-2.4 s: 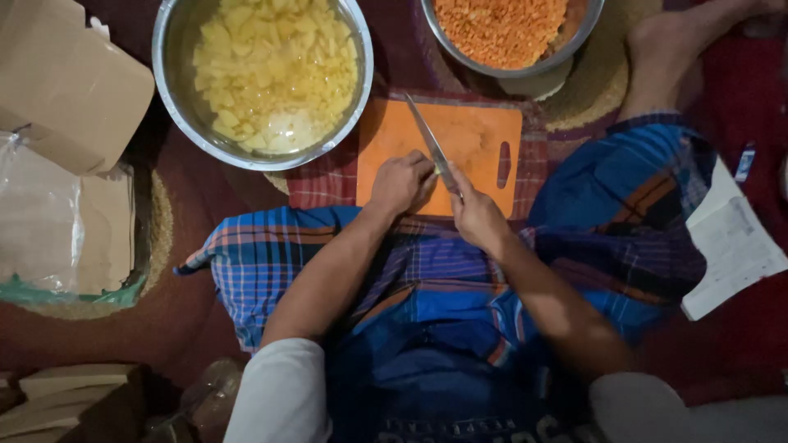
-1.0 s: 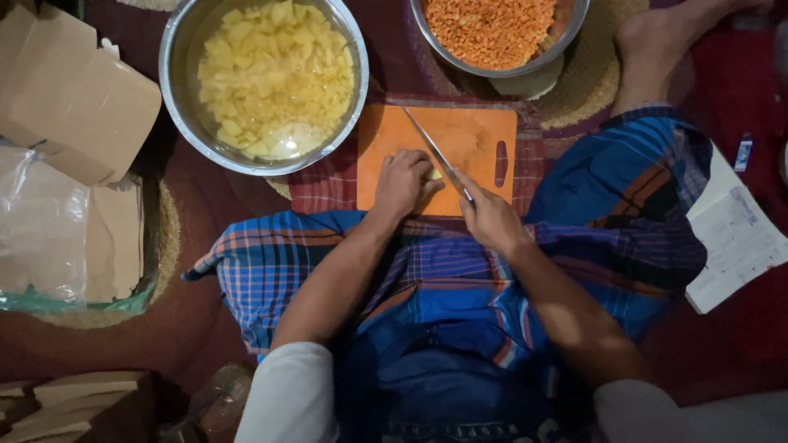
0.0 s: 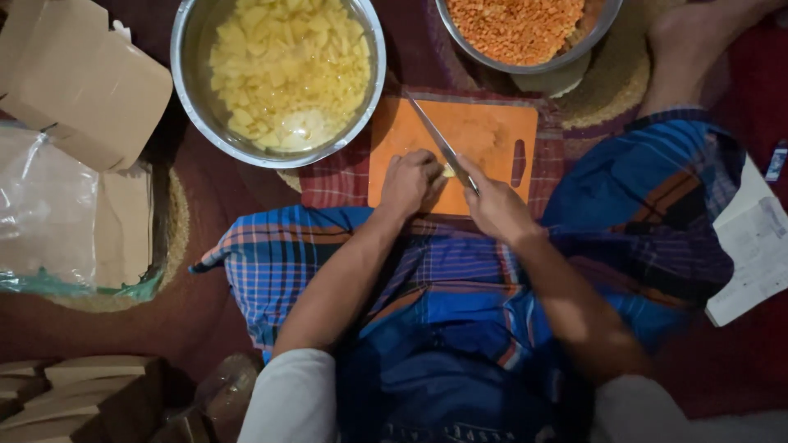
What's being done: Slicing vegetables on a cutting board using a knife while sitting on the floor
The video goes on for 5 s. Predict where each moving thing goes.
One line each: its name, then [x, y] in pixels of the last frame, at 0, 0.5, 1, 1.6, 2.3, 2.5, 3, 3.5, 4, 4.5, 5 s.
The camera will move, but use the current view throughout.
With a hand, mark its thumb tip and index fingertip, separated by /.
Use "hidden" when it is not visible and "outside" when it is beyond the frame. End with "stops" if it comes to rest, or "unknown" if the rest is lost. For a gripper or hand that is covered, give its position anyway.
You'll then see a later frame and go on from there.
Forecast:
kitchen knife with black handle: [449, 155] [445, 158] [446, 162] [460, 175] [455, 181] [454, 179] [455, 181] [374, 108] [332, 79] [441, 94] [497, 176]
yellow potato piece: [447, 171] [444, 176] hidden hidden [450, 178] [447, 176] [451, 175] [371, 99] hidden hidden hidden
left hand: [445, 178]/[440, 177] [440, 182]/[438, 179] [440, 184]/[438, 182] [452, 180]/[456, 168] [451, 187]/[450, 174] [450, 182]/[450, 172] [452, 178]/[452, 170] [375, 107]/[370, 93] [331, 78]/[331, 65] [310, 102]/[316, 88] [255, 138]/[253, 126]
right hand: [470, 196]/[458, 158] [460, 195]/[453, 156] [456, 199]/[453, 162] [473, 205]/[469, 174] [465, 210]/[462, 179] [463, 210]/[463, 179] [461, 210]/[463, 180] [388, 146]/[384, 95] [350, 111]/[339, 64] [454, 137]/[454, 83] [509, 206]/[506, 175]

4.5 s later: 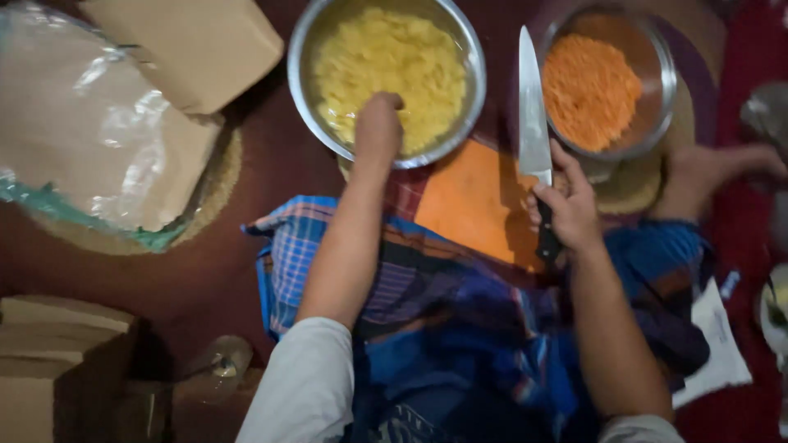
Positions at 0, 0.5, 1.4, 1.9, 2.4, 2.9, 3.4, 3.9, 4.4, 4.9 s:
kitchen knife with black handle: [536, 148] [538, 230] [519, 224] [517, 227] [517, 228] [526, 222] [522, 225] [515, 219] [515, 206] [507, 206]
yellow potato piece: hidden hidden hidden hidden hidden [497, 191] [498, 204] [494, 206] [489, 210] [489, 212]
left hand: [392, 115]/[400, 105] [335, 129]/[337, 117] [391, 97]/[381, 75] [402, 104]/[402, 94] [417, 95]/[416, 92] [492, 197]/[490, 187] [488, 217]/[488, 208] [489, 214]/[492, 204] [484, 212]/[487, 206] [491, 211]/[493, 210]
right hand: [535, 186]/[550, 143] [542, 258]/[546, 231] [518, 251]/[518, 223] [516, 253]/[517, 224] [514, 255]/[514, 228] [526, 251]/[532, 221] [525, 257]/[529, 223] [519, 255]/[520, 221] [521, 238]/[521, 215] [510, 240]/[512, 213]

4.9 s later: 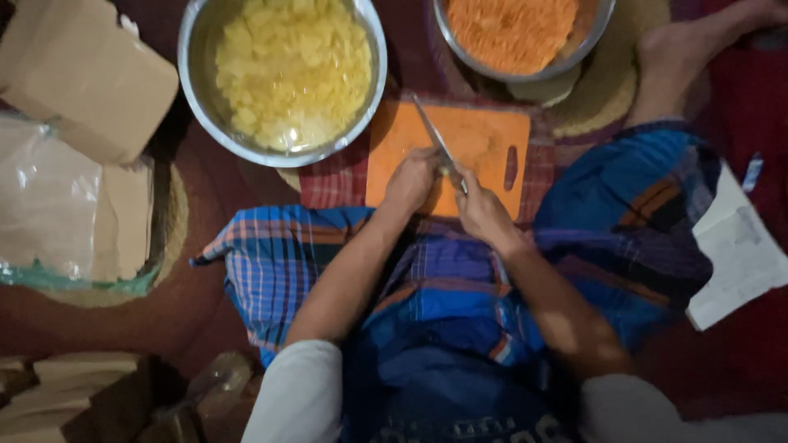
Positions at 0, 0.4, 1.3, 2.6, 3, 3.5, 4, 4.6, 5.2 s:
left hand: [445, 169]/[447, 167] [435, 171]/[436, 166] [436, 168]/[435, 168] [439, 177]/[438, 163] [442, 180]/[441, 165] [441, 182]/[441, 160] [436, 182]/[437, 163] [434, 183]/[433, 166] [433, 184]/[431, 167]

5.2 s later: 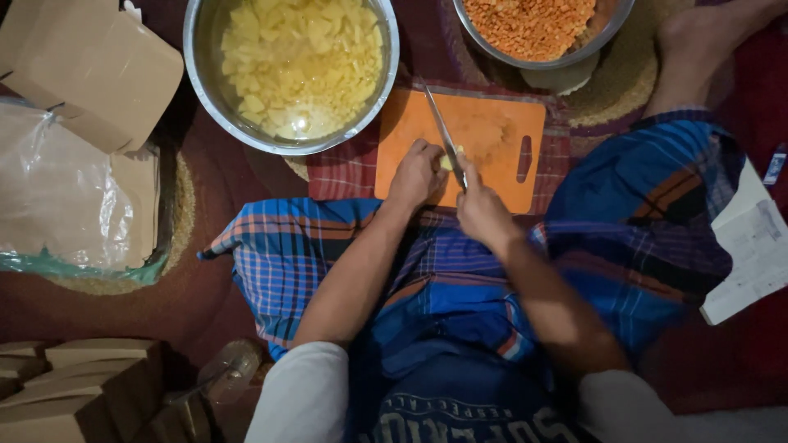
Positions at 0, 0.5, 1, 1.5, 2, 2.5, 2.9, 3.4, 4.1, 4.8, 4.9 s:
kitchen knife with black handle: [452, 155] [451, 157] [466, 148] [468, 159] [457, 164] [380, 102] [362, 101] [525, 154] [495, 180] [482, 165] [479, 168]
yellow potato piece: [448, 161] [447, 161] [450, 161] [455, 158] [453, 156] [361, 83] hidden hidden hidden hidden hidden
left hand: [444, 174]/[441, 157] [443, 175]/[440, 158] [444, 174]/[445, 156] [453, 173]/[452, 146] [450, 171]/[448, 148] [354, 95]/[343, 77] [350, 93]/[339, 64] [286, 112]/[291, 120] [332, 101]/[334, 95] [451, 172]/[446, 169] [448, 174]/[446, 170]
right hand: [461, 197]/[456, 158] [458, 198]/[457, 160] [471, 181]/[474, 142] [477, 184]/[477, 165] [467, 186]/[463, 164] [409, 125]/[401, 95] [389, 125]/[371, 98] [551, 197]/[539, 148] [510, 210]/[502, 180] [491, 194]/[489, 162] [487, 196]/[484, 166]

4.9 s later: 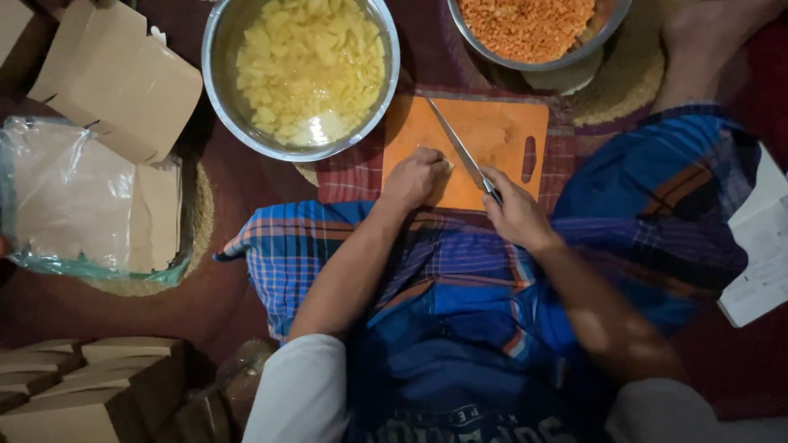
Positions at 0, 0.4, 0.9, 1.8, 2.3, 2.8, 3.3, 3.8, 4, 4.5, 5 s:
kitchen knife with black handle: [474, 169] [466, 172] [458, 175] [455, 166] [474, 164] [462, 168] [453, 167] [451, 172] [449, 164] [465, 172] [461, 173]
right hand: [483, 196]/[479, 167] [481, 204]/[475, 172] [477, 205]/[468, 178] [466, 189]/[459, 162] [483, 196]/[478, 167] [472, 196]/[466, 170] [467, 195]/[459, 168] [461, 198]/[454, 168] [461, 193]/[452, 161] [479, 194]/[473, 172] [464, 200]/[462, 175]

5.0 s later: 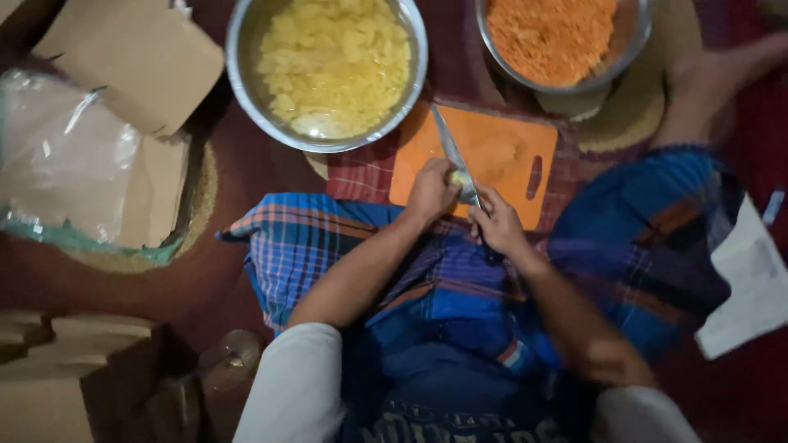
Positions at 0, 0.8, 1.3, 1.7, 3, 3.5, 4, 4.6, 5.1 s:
kitchen knife with black handle: [465, 183] [459, 187] [438, 133] [356, 69] [492, 186] [501, 172] [501, 172] [502, 187] [503, 187]
yellow potato piece: [456, 178] [460, 180] [440, 119] hidden hidden hidden hidden hidden hidden
left hand: [459, 185]/[456, 170] [462, 184]/[461, 172] [440, 125]/[439, 110] [370, 71]/[375, 54] [372, 99]/[370, 83] [356, 89]/[357, 84] [358, 81]/[355, 82] [359, 79]/[359, 68] [457, 180]/[456, 177]
right hand: [472, 207]/[472, 183] [466, 210]/[470, 188] [442, 163]/[451, 132] [377, 100]/[373, 62] [517, 231]/[519, 196] unknown

